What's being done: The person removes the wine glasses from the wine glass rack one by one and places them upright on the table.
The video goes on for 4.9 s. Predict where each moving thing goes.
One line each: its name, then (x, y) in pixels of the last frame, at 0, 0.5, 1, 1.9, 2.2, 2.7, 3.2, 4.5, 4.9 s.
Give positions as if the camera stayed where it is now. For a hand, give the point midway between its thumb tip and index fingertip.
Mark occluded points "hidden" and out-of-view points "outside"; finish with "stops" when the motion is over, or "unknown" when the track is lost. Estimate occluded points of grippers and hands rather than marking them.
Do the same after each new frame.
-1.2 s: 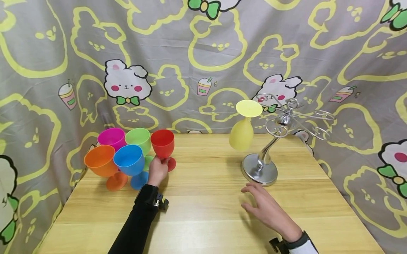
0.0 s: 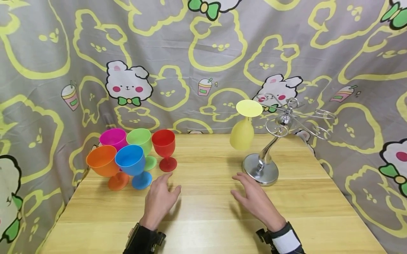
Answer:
yellow plastic wine glass: (244, 129) (244, 129) (244, 129) (241, 131) (239, 130) (237, 126) (250, 133) (212, 181) (208, 185)
left hand: (180, 180) (181, 186) (183, 188) (187, 188) (185, 188) (186, 188) (186, 189) (189, 186) (190, 184)
right hand: (237, 185) (237, 185) (239, 164) (250, 109) (249, 109) (253, 107) (264, 110) (242, 153) (237, 173)

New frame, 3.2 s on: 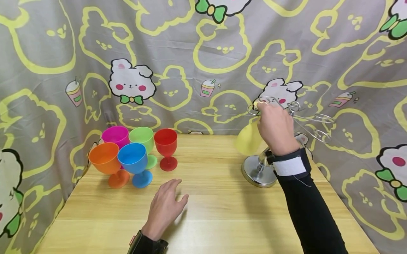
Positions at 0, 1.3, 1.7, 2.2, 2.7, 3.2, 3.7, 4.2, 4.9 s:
yellow plastic wine glass: (252, 134) (213, 181) (208, 185) (215, 175) (213, 175) (210, 177) (195, 171) (176, 176) (165, 174)
left hand: (188, 188) (191, 185) (192, 183) (212, 183) (216, 186) (214, 186) (200, 182) (183, 184) (173, 184)
right hand: (267, 112) (245, 154) (239, 174) (225, 190) (219, 193) (217, 192) (221, 195) (240, 191) (247, 192)

